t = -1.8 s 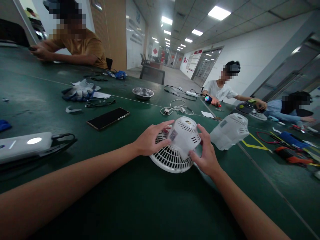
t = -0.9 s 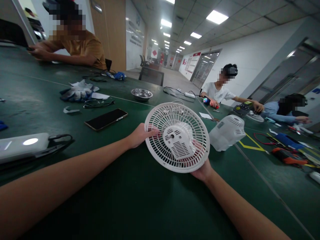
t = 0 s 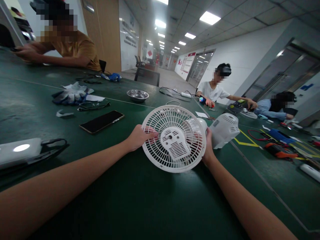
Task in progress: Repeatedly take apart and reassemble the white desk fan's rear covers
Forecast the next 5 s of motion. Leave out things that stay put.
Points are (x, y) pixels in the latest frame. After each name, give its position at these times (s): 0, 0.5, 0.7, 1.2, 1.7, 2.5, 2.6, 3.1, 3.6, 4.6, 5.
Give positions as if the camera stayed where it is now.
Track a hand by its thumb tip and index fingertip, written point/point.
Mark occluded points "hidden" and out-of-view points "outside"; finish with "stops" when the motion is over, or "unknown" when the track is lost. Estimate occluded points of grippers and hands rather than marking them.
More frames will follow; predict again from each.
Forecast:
large white plastic fan housing: (223, 130) (223, 130) (224, 129) (222, 128) (217, 125) (232, 121) (220, 116) (221, 123) stops
right hand: (196, 133)/(201, 125) (197, 136)/(204, 126) (213, 132)/(225, 123) (212, 134)/(227, 133) (208, 133)/(222, 132) (214, 128)/(227, 129) (205, 127)/(218, 126) (210, 132)/(223, 131) (213, 134)/(224, 132) (223, 144)/(238, 141) (224, 131)/(237, 126)

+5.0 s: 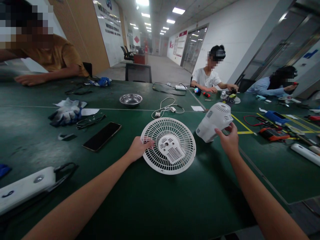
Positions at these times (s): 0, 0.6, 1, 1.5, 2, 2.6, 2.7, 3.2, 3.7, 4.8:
white round fan grille with motor: (168, 145) (166, 143) (166, 142) (167, 142) (166, 141) (164, 140) (164, 141) (165, 141) (160, 138) (160, 139)
small white vented motor cover: (196, 131) (196, 131) (196, 131) (196, 131) (196, 131) (196, 131) (196, 131) (196, 131) (186, 127) (187, 134)
large white plastic fan housing: (214, 122) (215, 122) (215, 121) (216, 120) (218, 121) (217, 119) (218, 120) (222, 110) (216, 127) (216, 127)
left hand: (155, 141)/(155, 142) (154, 140)/(153, 142) (153, 141)/(152, 142) (153, 140)/(152, 141) (152, 141)/(152, 142) (152, 141)/(152, 141) (152, 141)/(152, 141) (152, 141)/(152, 140) (148, 138)/(147, 138) (149, 138)/(148, 137)
right hand: (216, 129)/(229, 121) (216, 126)/(225, 120) (217, 126)/(227, 119) (218, 124)/(228, 118) (219, 124)/(232, 118) (219, 124)/(232, 116) (219, 124)/(234, 115) (216, 125)/(230, 115) (181, 136)/(190, 130) (183, 139)/(184, 146)

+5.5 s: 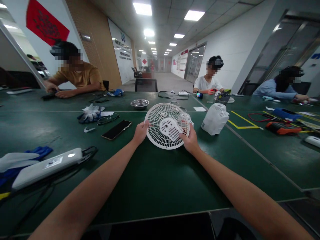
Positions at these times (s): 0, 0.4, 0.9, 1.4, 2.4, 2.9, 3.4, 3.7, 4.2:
white round fan grille with motor: (167, 126) (167, 126) (160, 140) (161, 141) (164, 142) (163, 147) stops
small white vented motor cover: (186, 122) (186, 122) (186, 122) (185, 122) (171, 126) (171, 131) stops
left hand: (149, 120)/(151, 126) (137, 117)/(152, 126) (150, 127)/(154, 128) (151, 127)/(154, 128) (157, 123)/(161, 121) (166, 141)/(168, 129) (165, 141)/(168, 127) stops
right hand: (179, 133)/(182, 121) (182, 135)/(182, 125) (172, 158)/(169, 137) (185, 129)/(192, 117) (176, 138)/(182, 119) (178, 141)/(177, 122) (175, 139)/(176, 122) stops

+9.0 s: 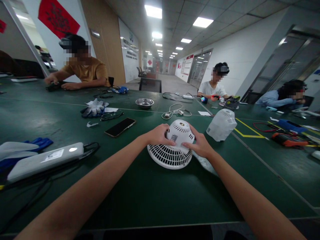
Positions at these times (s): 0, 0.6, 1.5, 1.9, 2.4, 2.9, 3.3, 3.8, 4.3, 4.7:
white round fan grille with motor: (170, 152) (170, 152) (171, 152) (171, 151) (174, 145) (175, 145) (175, 145) (176, 141) (176, 130) (174, 134)
small white vented motor cover: (181, 135) (180, 135) (181, 134) (181, 134) (179, 131) (180, 133) (179, 133) (184, 128) (184, 132) (189, 129)
left hand: (175, 145)/(173, 133) (175, 145)/(175, 134) (176, 144)/(175, 134) (177, 145)/(176, 131) (175, 144)/(175, 117) (176, 147)/(178, 120) (176, 149)/(177, 121) (165, 127)/(164, 122) (163, 123)/(163, 123) (164, 126)/(162, 128)
right hand: (182, 143)/(185, 121) (183, 144)/(185, 122) (182, 143)/(187, 120) (180, 145)/(187, 122) (183, 144)/(185, 124) (184, 145)/(185, 124) (183, 146)/(184, 125) (187, 140)/(193, 120) (190, 132)/(186, 130) (193, 129)/(194, 124)

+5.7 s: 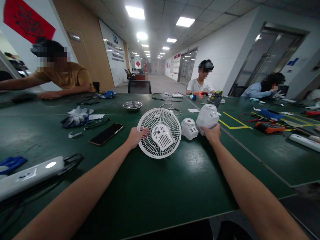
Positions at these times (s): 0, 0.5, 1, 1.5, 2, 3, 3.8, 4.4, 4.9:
white round fan grille with motor: (159, 133) (159, 133) (159, 133) (159, 132) (159, 133) (159, 132) (164, 132) (158, 143) (158, 143)
small white vented motor cover: (189, 129) hidden hidden hidden hidden (183, 125) (183, 124) (179, 126) (180, 124)
large white plastic fan housing: (207, 119) (198, 115) (208, 116) (209, 117) (212, 114) (208, 122) stops
left hand: (149, 129)/(148, 130) (149, 128)/(148, 130) (148, 129)/(148, 130) (149, 129)/(148, 130) (148, 129)/(148, 130) (148, 127)/(147, 130) (133, 118)/(146, 128) (147, 129)/(150, 130) (147, 129)/(150, 130)
right hand: (202, 127)/(213, 123) (192, 121)/(204, 116) (203, 122)/(214, 117) (209, 118)/(220, 113) (209, 116)/(224, 109) (181, 129)/(186, 125) (176, 131)/(182, 118) (179, 130)/(183, 119) (185, 124)/(184, 121)

